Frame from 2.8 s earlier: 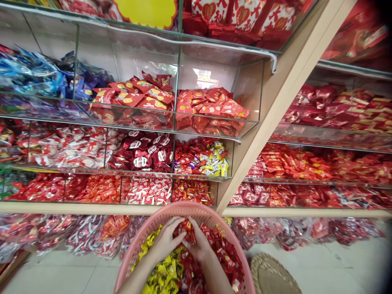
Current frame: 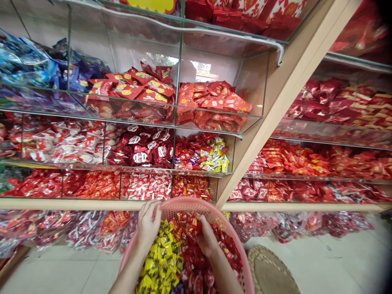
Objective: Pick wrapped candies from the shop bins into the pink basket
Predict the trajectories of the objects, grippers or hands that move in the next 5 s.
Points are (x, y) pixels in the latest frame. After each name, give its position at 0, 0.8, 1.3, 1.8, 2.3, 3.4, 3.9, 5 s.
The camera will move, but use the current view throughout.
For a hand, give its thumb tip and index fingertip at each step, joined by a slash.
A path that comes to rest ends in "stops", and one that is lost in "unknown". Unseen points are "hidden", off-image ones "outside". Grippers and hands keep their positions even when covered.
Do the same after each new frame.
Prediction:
handful of red and gold wrapped candies: (194, 226) (186, 228) hidden hidden hidden hidden hidden hidden
right hand: (194, 218)/(192, 217) (186, 216)/(188, 218) (189, 218)/(192, 215) (186, 218)/(189, 217) (190, 221)/(193, 212) (193, 214)/(199, 211) (178, 219)/(182, 215) (187, 213)/(191, 211)

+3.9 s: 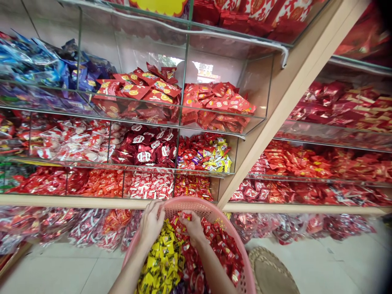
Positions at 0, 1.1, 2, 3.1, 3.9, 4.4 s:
pink plastic basket: (188, 258) (188, 257) (188, 257) (182, 240) stops
right hand: (180, 218)/(184, 214) (189, 212)/(192, 211) (183, 209)/(182, 208) (173, 186)/(175, 178) (181, 192)/(179, 184) (177, 196)/(181, 178)

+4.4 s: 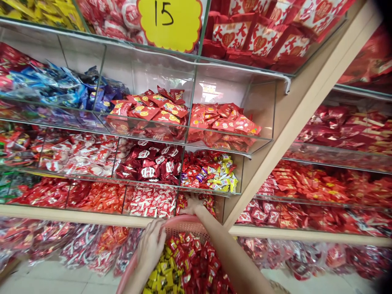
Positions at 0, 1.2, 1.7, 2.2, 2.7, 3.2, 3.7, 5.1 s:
pink plastic basket: (184, 273) (185, 273) (184, 270) (184, 274) (187, 286) (187, 288) stops
handful of red and gold wrapped candies: hidden hidden hidden (202, 208) (197, 235) (194, 251) hidden hidden
right hand: (180, 214)/(184, 193) (183, 204)/(183, 198) unknown

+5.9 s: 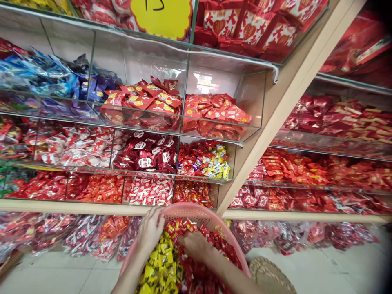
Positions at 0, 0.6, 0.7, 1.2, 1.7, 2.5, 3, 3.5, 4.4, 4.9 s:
pink plastic basket: (185, 264) (184, 263) (184, 263) (184, 262) (184, 262) (184, 259) (184, 260) (184, 258) (184, 255) (184, 260)
right hand: (186, 245)/(181, 245) (190, 217)/(189, 219) (189, 221)/(189, 219) (187, 215)/(190, 218) (186, 223)/(189, 221) unknown

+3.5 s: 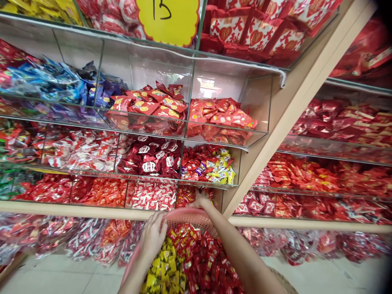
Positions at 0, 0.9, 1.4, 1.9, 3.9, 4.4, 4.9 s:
pink plastic basket: (187, 267) (188, 264) (187, 269) (189, 271) (186, 273) (188, 278) (187, 278)
handful of red and gold wrapped candies: hidden hidden (200, 221) (194, 232) hidden hidden hidden

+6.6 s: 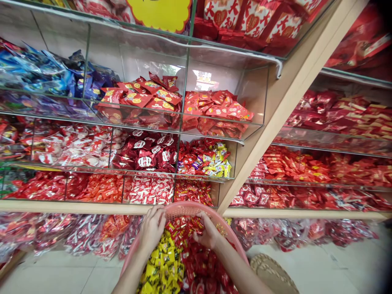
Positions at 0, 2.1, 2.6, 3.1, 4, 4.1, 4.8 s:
right hand: (196, 214)/(196, 217) (192, 221)/(194, 223) unknown

